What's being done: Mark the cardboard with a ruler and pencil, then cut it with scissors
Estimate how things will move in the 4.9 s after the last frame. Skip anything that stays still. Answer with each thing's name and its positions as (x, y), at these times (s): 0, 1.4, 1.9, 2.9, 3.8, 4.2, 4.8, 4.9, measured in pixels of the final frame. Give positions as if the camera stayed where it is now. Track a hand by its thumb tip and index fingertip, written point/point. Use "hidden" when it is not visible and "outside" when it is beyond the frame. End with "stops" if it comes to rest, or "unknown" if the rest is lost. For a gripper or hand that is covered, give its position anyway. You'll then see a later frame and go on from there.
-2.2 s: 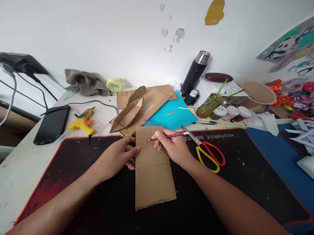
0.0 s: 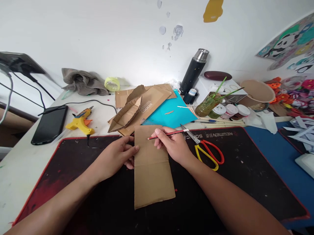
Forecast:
rectangular brown cardboard piece: (152, 166) (152, 166) (152, 166) (152, 166) (153, 166) (151, 161) (151, 154) (152, 155)
red pencil: (168, 134) (167, 135) (167, 135) (168, 134) (175, 129) (186, 122) (180, 131) (180, 131)
left hand: (145, 146)/(141, 145) (146, 146)/(140, 145) (145, 146)/(140, 144) (145, 147)/(141, 145) (144, 146)/(140, 146) (143, 144)/(139, 139) (140, 140)/(136, 135) (140, 140)/(137, 135)
right hand: (154, 128)/(152, 138) (153, 129)/(151, 138) (153, 129)/(151, 138) (154, 128)/(152, 137) (166, 120)/(160, 129) (178, 112)/(171, 115) (165, 122)/(161, 129) (162, 123)/(160, 130)

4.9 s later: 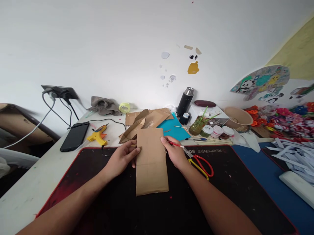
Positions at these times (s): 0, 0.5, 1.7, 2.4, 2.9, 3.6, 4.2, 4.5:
rectangular brown cardboard piece: (152, 161) (141, 141) (146, 149) (147, 145) (146, 142) stops
red pencil: (174, 144) (180, 138) (174, 140) (172, 142) (168, 145) (164, 149) (162, 153) (162, 153)
clear plastic ruler: hidden hidden (161, 132) (156, 133) (151, 139) (150, 149) (148, 156) (148, 157)
left hand: (145, 147)/(142, 146) (134, 138)/(132, 139) (139, 147)/(135, 142) (143, 157)/(142, 149) (144, 167)/(147, 154) (139, 166)/(144, 155) (139, 160)/(145, 154) (136, 161)/(139, 159)
right hand: (161, 137)/(159, 143) (170, 129)/(166, 133) (168, 138)/(167, 136) (162, 138)/(163, 138) (159, 141)/(159, 142) (156, 144)/(155, 149) (154, 148)/(153, 152) (153, 149)/(153, 152)

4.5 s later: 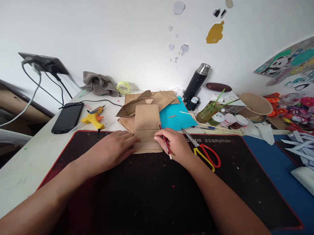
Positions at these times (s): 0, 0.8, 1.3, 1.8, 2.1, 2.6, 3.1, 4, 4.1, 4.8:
red pencil: (165, 142) (167, 140) (170, 136) (170, 137) (170, 137) (176, 134) (175, 141) (174, 140) (173, 141) (171, 141)
clear plastic ruler: (150, 145) (154, 155) (152, 150) (155, 167) (157, 175) (163, 174) (164, 166) (165, 165) stops
left hand: (136, 149)/(140, 146) (141, 157)/(143, 157) (142, 153)/(143, 152) (137, 148)/(144, 149) (140, 151)/(147, 150) (151, 157)/(154, 150) (150, 154)/(153, 146) stops
right hand: (156, 137)/(155, 140) (158, 134)/(156, 137) (161, 130)/(159, 131) (161, 131)/(157, 133) (160, 129)/(155, 135) (169, 122)/(159, 134) (164, 132)/(160, 140) (164, 132)/(160, 139) (163, 133)/(159, 140) (161, 135)/(156, 142)

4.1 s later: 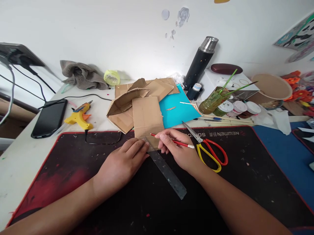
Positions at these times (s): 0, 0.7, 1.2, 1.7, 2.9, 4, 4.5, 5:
clear plastic ruler: (164, 167) (165, 166) (165, 166) (165, 166) (166, 165) (136, 180) (131, 178) (131, 177)
left hand: (146, 154)/(149, 145) (147, 154)/(148, 145) (148, 154)/(149, 144) (148, 154)/(149, 145) (143, 152)/(151, 144) (141, 179)/(145, 149) (135, 175)/(144, 148) (136, 175)/(145, 148)
right hand: (160, 132)/(156, 139) (157, 134)/(153, 141) (156, 135)/(154, 145) (155, 135)/(153, 145) (158, 139)/(155, 140) (161, 136)/(156, 134) (161, 138)/(156, 134) (164, 132)/(164, 147)

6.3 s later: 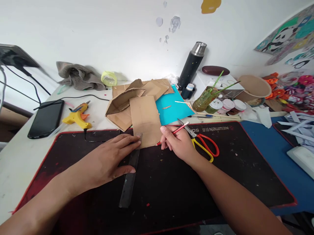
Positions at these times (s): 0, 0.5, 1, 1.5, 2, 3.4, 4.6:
right hand: (160, 125)/(162, 142) (161, 126)/(155, 134) (161, 126)/(154, 134) (161, 126)/(154, 133) (167, 121)/(158, 130) (165, 122)/(158, 131) (163, 124)/(156, 133)

